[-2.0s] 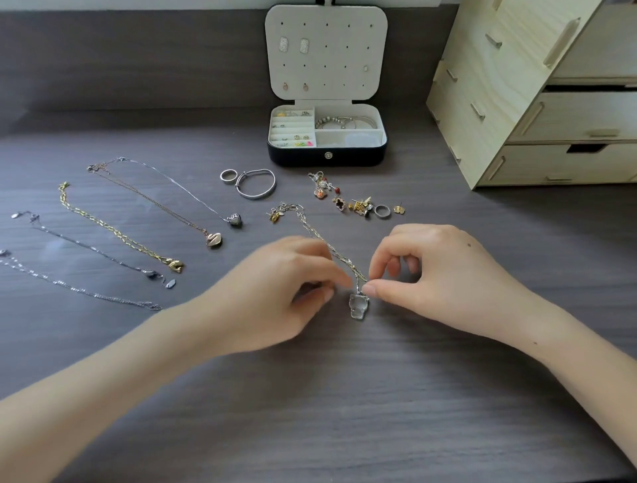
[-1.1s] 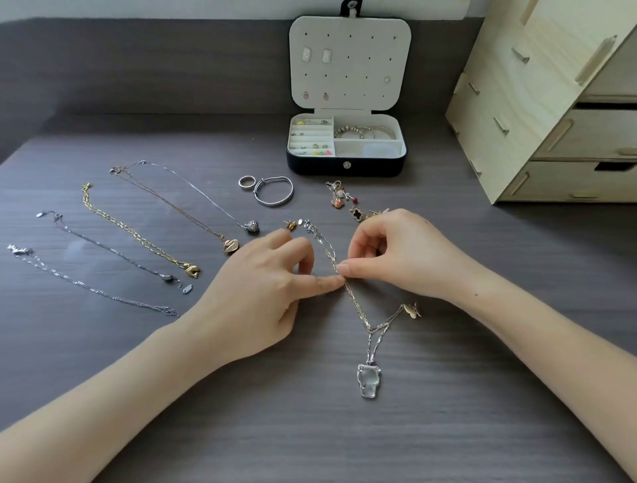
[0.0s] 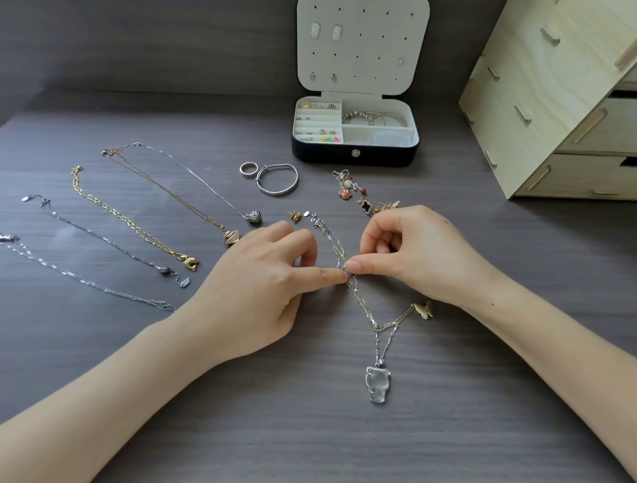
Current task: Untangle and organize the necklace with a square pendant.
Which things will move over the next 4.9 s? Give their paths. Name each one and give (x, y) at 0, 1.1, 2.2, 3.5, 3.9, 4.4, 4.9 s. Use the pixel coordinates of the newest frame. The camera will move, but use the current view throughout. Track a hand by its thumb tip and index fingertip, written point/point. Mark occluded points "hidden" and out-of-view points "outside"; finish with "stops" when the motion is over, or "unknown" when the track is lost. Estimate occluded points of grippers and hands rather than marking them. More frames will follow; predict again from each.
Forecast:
silver necklace with square pendant: (373, 324) (362, 316) (362, 313) (366, 329) (362, 328) (357, 320) (361, 317)
left hand: (291, 273)/(342, 272) (349, 264)/(327, 266) (302, 238)/(299, 234) (311, 294)/(358, 315) (300, 292)/(346, 312) (282, 283)/(329, 287) (287, 297)/(348, 300)
right hand: (339, 264)/(365, 257) (346, 255)/(352, 259) (369, 224)/(375, 231) (348, 299)/(362, 296) (347, 285)/(361, 285) (365, 263)/(371, 268) (372, 250)/(378, 257)

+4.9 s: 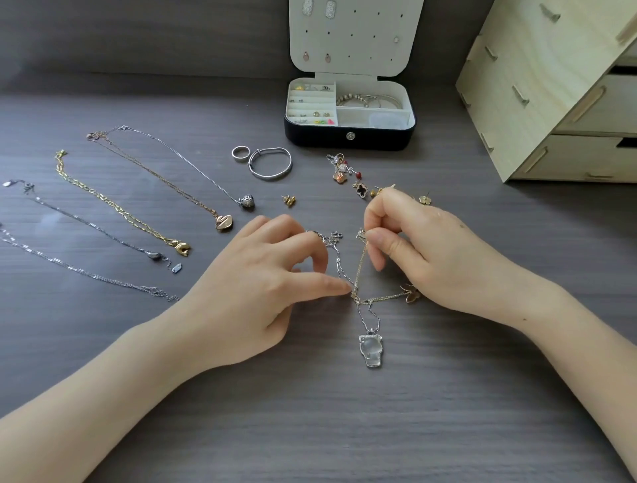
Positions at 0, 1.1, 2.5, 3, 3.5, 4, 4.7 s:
left hand: (281, 281)/(344, 284) (347, 282)/(348, 289) (346, 281)/(342, 292) (343, 284)/(342, 282) (369, 292)/(369, 289) (340, 278)/(344, 279) (299, 273)/(335, 266)
right hand: (367, 233)/(374, 239) (357, 271)/(362, 273) (353, 292)/(361, 299) (360, 290)/(364, 295) (355, 288)/(357, 291) (363, 286)/(368, 293) (356, 248)/(360, 251)

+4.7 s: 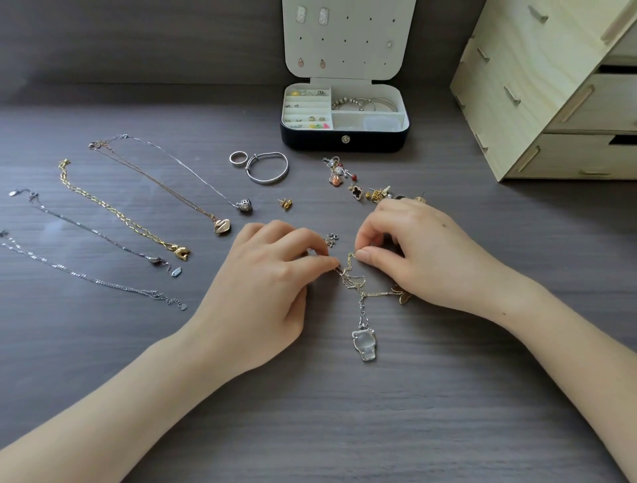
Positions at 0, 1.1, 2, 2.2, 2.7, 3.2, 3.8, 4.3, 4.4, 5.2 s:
silver necklace with square pendant: (360, 301) (356, 302) (352, 295) (350, 294) (349, 296) (355, 288) (356, 287) (356, 285) stops
gold necklace with butterfly pendant: (353, 280) (353, 261) (345, 272) (342, 272) (341, 279) (354, 268) (343, 263) (361, 263) (359, 258) (365, 264)
left hand: (295, 275)/(331, 267) (351, 268)/(344, 271) (336, 245)/(331, 254) (342, 244)/(334, 252) (325, 243)/(324, 250) (326, 239)/(319, 241) (328, 244)/(322, 247) (327, 244)/(319, 245) (325, 245)/(319, 245) (323, 248)/(317, 248)
right hand: (352, 249)/(356, 252) (358, 202)/(359, 212) (355, 253)/(350, 262) (346, 258)/(344, 265) (328, 253)/(341, 263) (367, 247)/(369, 255) (331, 245)/(338, 252) (363, 222)/(369, 238) (364, 218)/(373, 231) (364, 235)/(364, 248)

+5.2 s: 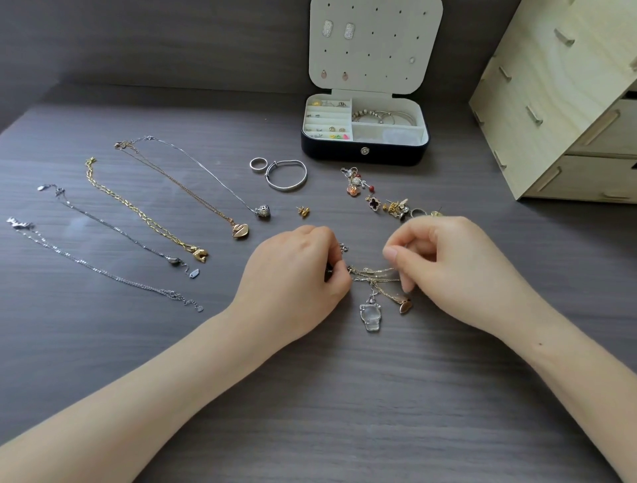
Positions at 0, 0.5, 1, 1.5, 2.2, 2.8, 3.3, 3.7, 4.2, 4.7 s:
silver necklace with square pendant: (371, 293) (370, 290) (370, 287) (371, 310) (358, 319) (365, 312) (367, 311) (357, 313) stops
gold necklace with butterfly pendant: (380, 276) (385, 264) (382, 262) (396, 279) (372, 313) (375, 315) (378, 320) (370, 311) (372, 314) (370, 317)
left hand: (338, 257)/(333, 257) (338, 259)/(331, 261) (335, 254)/(332, 252) (392, 320)/(357, 309) (365, 321)/(361, 320) (376, 317)/(370, 321) (381, 316)/(366, 323) (370, 313)/(364, 319) (371, 314)/(363, 319) (379, 317)/(361, 324)
right hand: (381, 247)/(381, 260) (404, 218)/(393, 206) (389, 237)/(373, 217) (378, 315)/(399, 304) (362, 307)/(363, 304) (364, 298)/(374, 304) (374, 307)/(378, 317) (371, 301)/(375, 313) (367, 303)/(370, 319) (369, 312)/(370, 318)

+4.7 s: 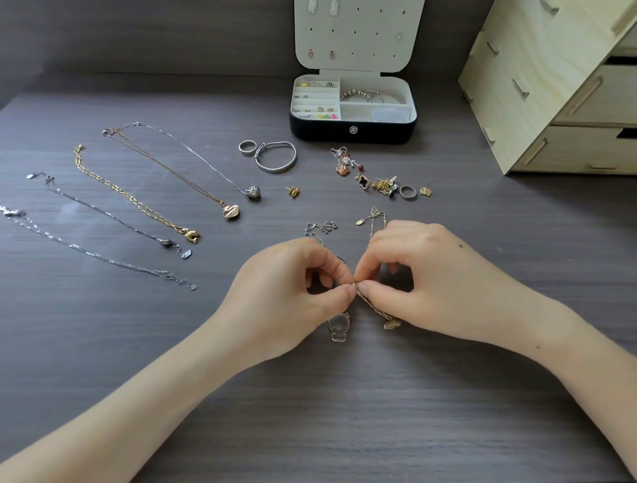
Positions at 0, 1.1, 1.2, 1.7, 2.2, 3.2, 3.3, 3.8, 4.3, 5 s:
silver necklace with square pendant: (348, 286) (349, 281) (348, 282) (345, 284) (339, 281) (343, 280) (341, 280) (334, 275) (333, 299) (338, 279)
gold necklace with butterfly pendant: (359, 289) (360, 280) (360, 279) (358, 271) stops
left hand: (368, 289)/(350, 295) (361, 289)/(357, 288) (358, 284)/(352, 284) (342, 278)/(346, 280) (339, 270)/(341, 269) (354, 270)/(342, 255) (352, 271)/(334, 253) (340, 259)/(345, 247) (362, 272)/(359, 276) (342, 257)/(347, 262)
right hand: (359, 285)/(360, 291) (359, 282)/(363, 289) (362, 281)/(366, 287) (356, 275)/(364, 280) (350, 276)/(359, 280) (349, 273)/(355, 280) (352, 276)/(359, 281) (350, 275)/(355, 278) (351, 274)/(356, 278) (357, 278)/(361, 283)

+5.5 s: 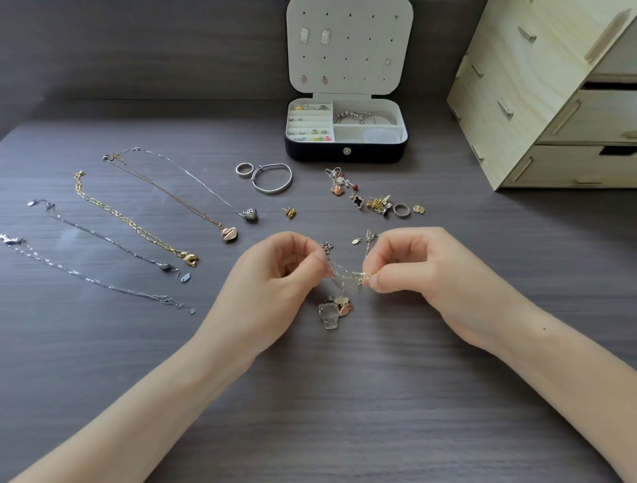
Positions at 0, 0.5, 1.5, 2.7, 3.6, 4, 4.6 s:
silver necklace with square pendant: (335, 287) (340, 296) (349, 297) (345, 278) (354, 272) (342, 289) (328, 276)
left hand: (326, 252)/(330, 264) (335, 269)/(334, 271) (370, 277)/(359, 292) (325, 260)/(323, 261) (322, 218)/(348, 256) (302, 206)/(339, 219) (311, 236)/(310, 223)
right hand: (370, 286)/(373, 288) (373, 283)/(376, 285) (377, 274)/(389, 268) (359, 262)/(351, 254) (358, 259)/(342, 260) (359, 256)/(358, 261) (353, 243)/(342, 230)

